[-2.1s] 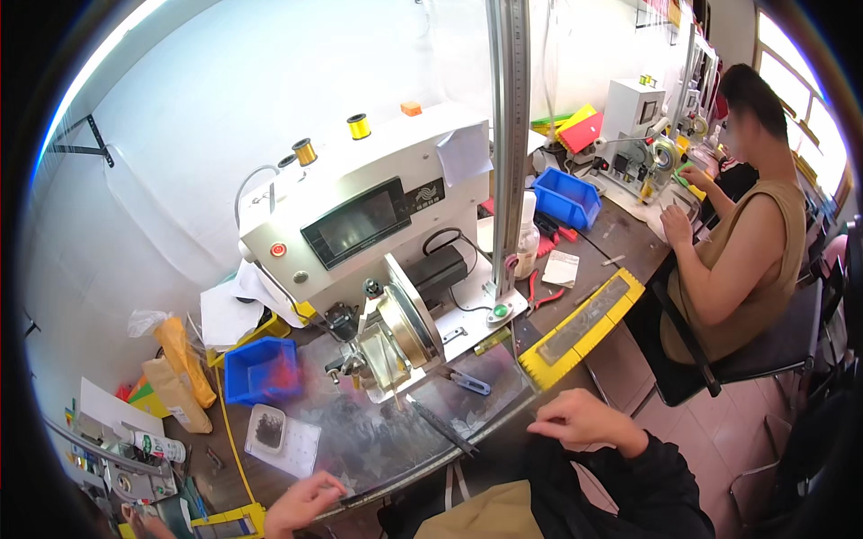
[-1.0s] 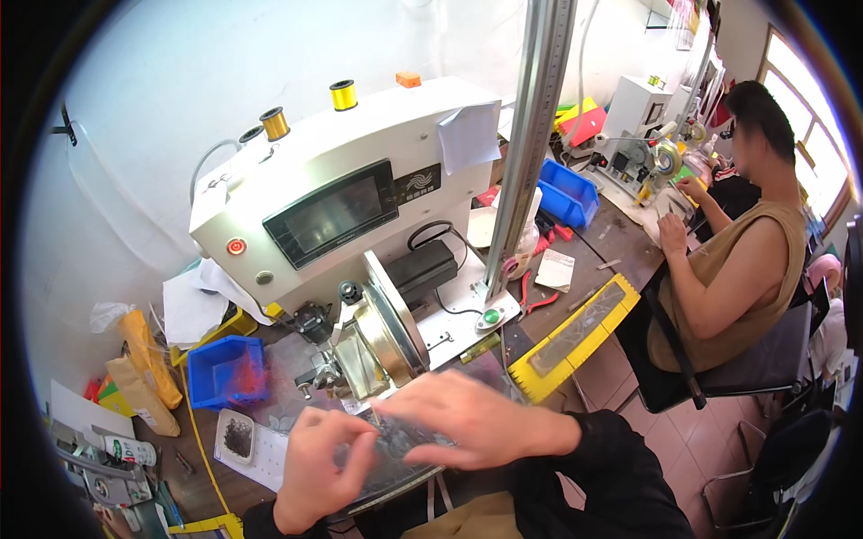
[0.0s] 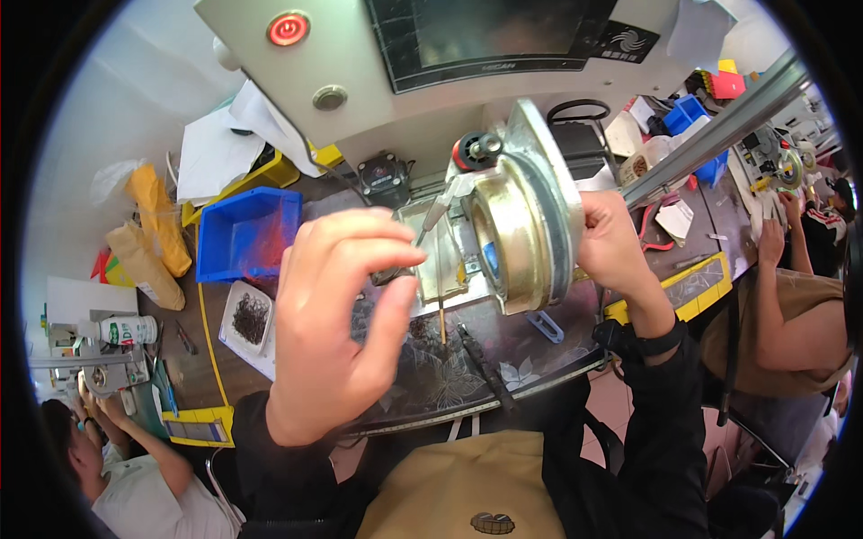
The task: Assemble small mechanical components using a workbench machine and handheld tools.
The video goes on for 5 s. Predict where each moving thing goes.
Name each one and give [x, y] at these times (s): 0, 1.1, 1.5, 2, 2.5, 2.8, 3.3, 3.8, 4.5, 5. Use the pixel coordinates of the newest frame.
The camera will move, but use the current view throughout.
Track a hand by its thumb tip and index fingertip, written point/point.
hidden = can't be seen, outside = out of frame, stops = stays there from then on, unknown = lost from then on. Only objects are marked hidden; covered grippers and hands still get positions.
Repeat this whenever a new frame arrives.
left hand: [394, 279]/[404, 262] [395, 260]/[411, 254] [410, 257]/[427, 250] [348, 288]/[355, 282] [317, 277]/[323, 269] [348, 287]/[350, 276] [341, 293]/[345, 283] [336, 293]/[340, 282] [338, 243]/[356, 218] [381, 258]/[400, 250]
right hand: [542, 228]/[539, 227] [536, 229]/[527, 217] [542, 227]/[534, 230] [583, 209]/[580, 239] [599, 203]/[611, 225] [593, 210]/[601, 216] [687, 183]/[687, 214] [651, 206]/[655, 234] [546, 353]/[592, 351] [472, 414]/[509, 397]

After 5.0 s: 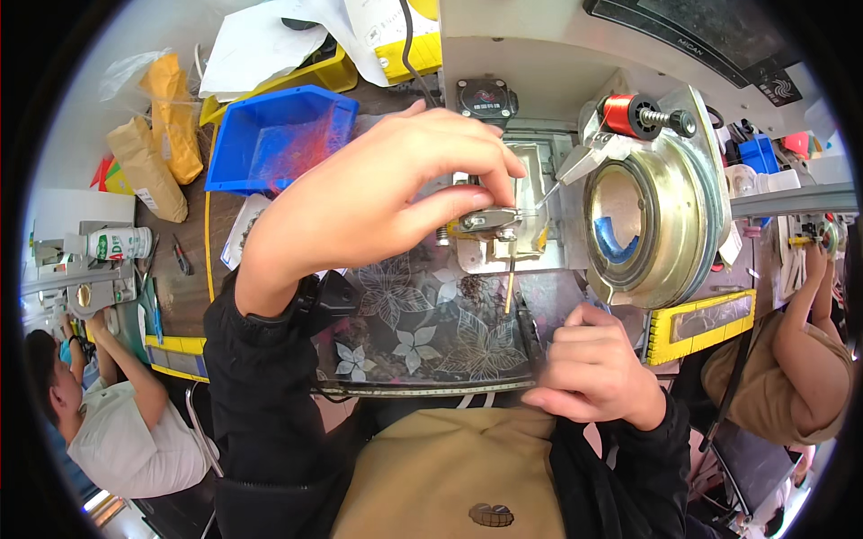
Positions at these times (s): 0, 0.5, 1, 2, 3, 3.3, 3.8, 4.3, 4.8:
long metal tweezers: hidden hidden hidden hidden hidden hidden [568, 302] [594, 299] [599, 319]
left hand: [471, 201]/[497, 197] [492, 304]/[515, 294] [494, 376]/[516, 369] [507, 175]/[525, 168] [505, 348]/[510, 356] [505, 354]/[503, 362] [479, 343]/[487, 346] stops
right hand: [520, 398]/[563, 387] [540, 288]/[511, 292] [529, 266]/[524, 292] [535, 178]/[516, 176] [522, 305]/[504, 271] [503, 298]/[491, 258] [573, 391]/[588, 373] [603, 457]/[614, 407] [590, 449]/[617, 418]

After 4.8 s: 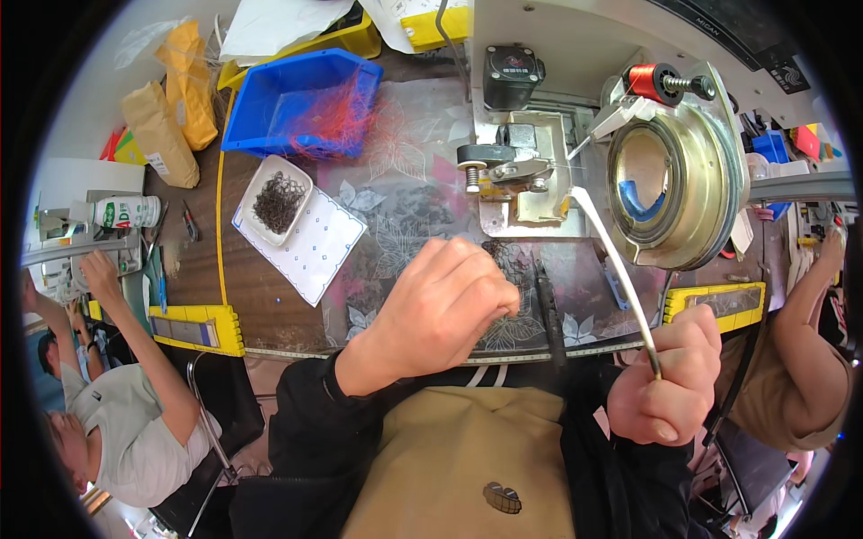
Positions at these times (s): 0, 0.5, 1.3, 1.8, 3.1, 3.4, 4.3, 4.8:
left hand: [504, 308]/[506, 301] [491, 304]/[501, 306] [459, 294]/[462, 301] [402, 146]/[404, 155] [379, 242]/[381, 192] [378, 231]/[382, 184] [387, 271]/[392, 218] [400, 272]/[401, 221]
right hand: [617, 412]/[642, 381] [522, 295]/[533, 265] [628, 289]/[627, 293] [621, 285]/[620, 284] [592, 264]/[599, 258] [600, 253]/[603, 243] [611, 266]/[613, 260] [626, 266]/[627, 266]

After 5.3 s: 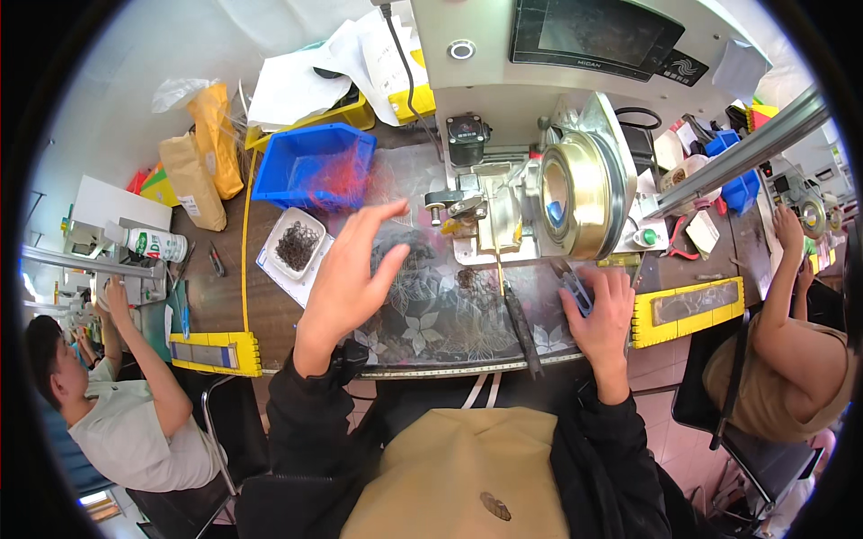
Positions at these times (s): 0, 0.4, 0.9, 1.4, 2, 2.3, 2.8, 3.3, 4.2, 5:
blue thread snips: [576, 288] [596, 298] [545, 311] [510, 240] [507, 234] [493, 253] [577, 306] [581, 301] [588, 293] [588, 293]
left hand: [403, 254]/[403, 211] [448, 212]/[458, 196] [465, 225]/[477, 224] [470, 238]/[480, 230] [471, 240]/[479, 232] [449, 229]/[458, 222] [298, 161]/[287, 125] [361, 207]/[365, 166] [458, 233]/[461, 197] [451, 229]/[462, 192]
right hand: [569, 292]/[584, 278] [583, 297]/[592, 291] [551, 319]/[539, 314] [534, 228]/[490, 277] [524, 220]/[504, 269] [508, 237]/[498, 288] [577, 288]/[559, 312] [570, 287]/[563, 278] [506, 210]/[502, 200] [501, 201]/[511, 196]

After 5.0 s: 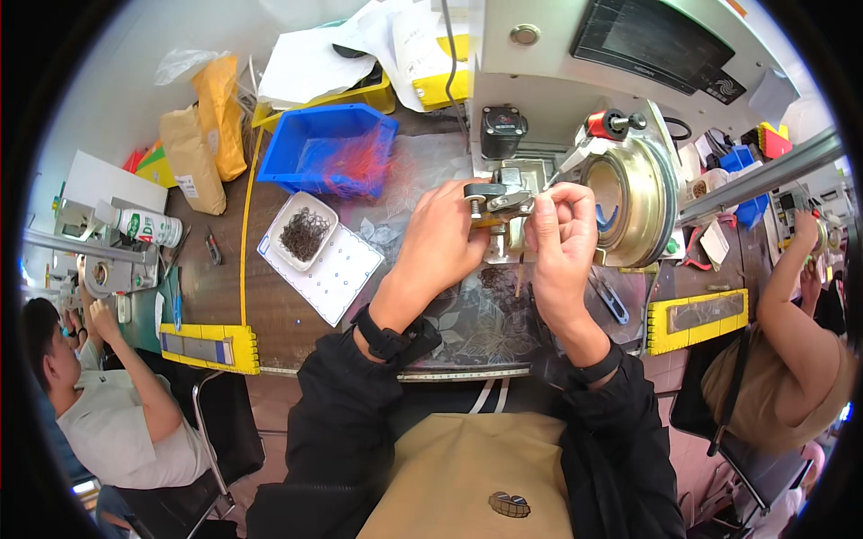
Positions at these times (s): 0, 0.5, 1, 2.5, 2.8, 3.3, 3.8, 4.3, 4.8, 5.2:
white glue bottle: hidden hidden hidden hidden hidden [801, 283] [675, 251] [656, 255] [657, 260] [686, 283]
left hand: [476, 225]/[491, 187] [466, 229]/[472, 180] [483, 277]/[481, 269] [490, 255]/[497, 253] [505, 259]/[511, 256] [523, 262]/[532, 254] [530, 264]/[533, 256] [528, 263]/[534, 258] [526, 263]/[532, 258] [519, 259]/[524, 252]
right hand: [539, 199]/[549, 195] [527, 235]/[535, 230] [499, 266]/[498, 258] [741, 190]/[766, 188] [732, 178]/[741, 176] [823, 293]/[817, 262] [667, 266]/[687, 212] [647, 279]/[670, 208] [658, 283]/[672, 211] [685, 301]/[691, 254]

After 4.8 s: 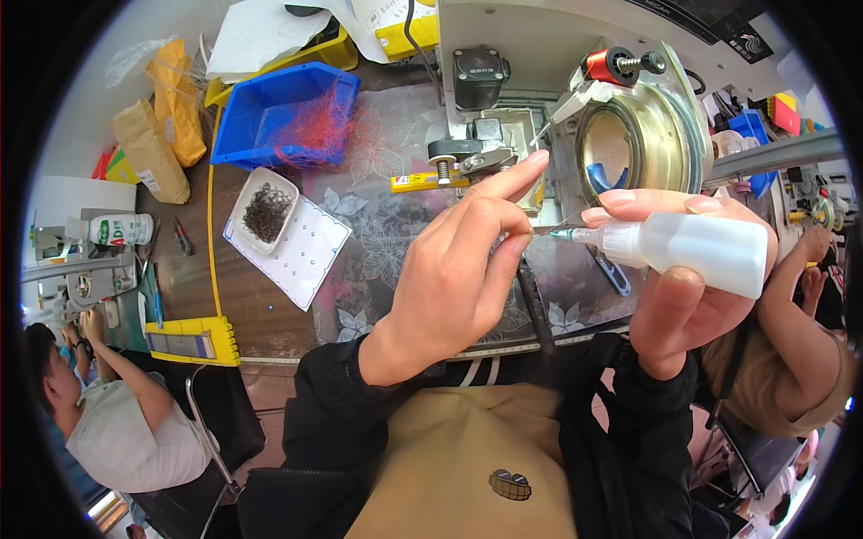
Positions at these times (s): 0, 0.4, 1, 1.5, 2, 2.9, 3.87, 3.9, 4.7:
black utility knife: [535, 309] [535, 309] [535, 309] [535, 309] [532, 295] [524, 270] [552, 332] [556, 328] [575, 325]
white glue bottle: [682, 248] [706, 269] [803, 154] hidden hidden hidden hidden hidden hidden
left hand: [513, 234]/[519, 229] [504, 229]/[508, 221] [482, 222]/[492, 216] [501, 230]/[502, 218] [520, 225]/[517, 213] [478, 211]/[485, 208] [479, 215]/[476, 210] stops
right hand: [685, 285]/[700, 183] [705, 292]/[713, 232] [806, 151]/[804, 147] [766, 159]/[783, 148] [578, 336]/[549, 286] [523, 272]/[533, 250] [526, 315]/[537, 284] [526, 322]/[537, 289] [530, 320]/[545, 283]

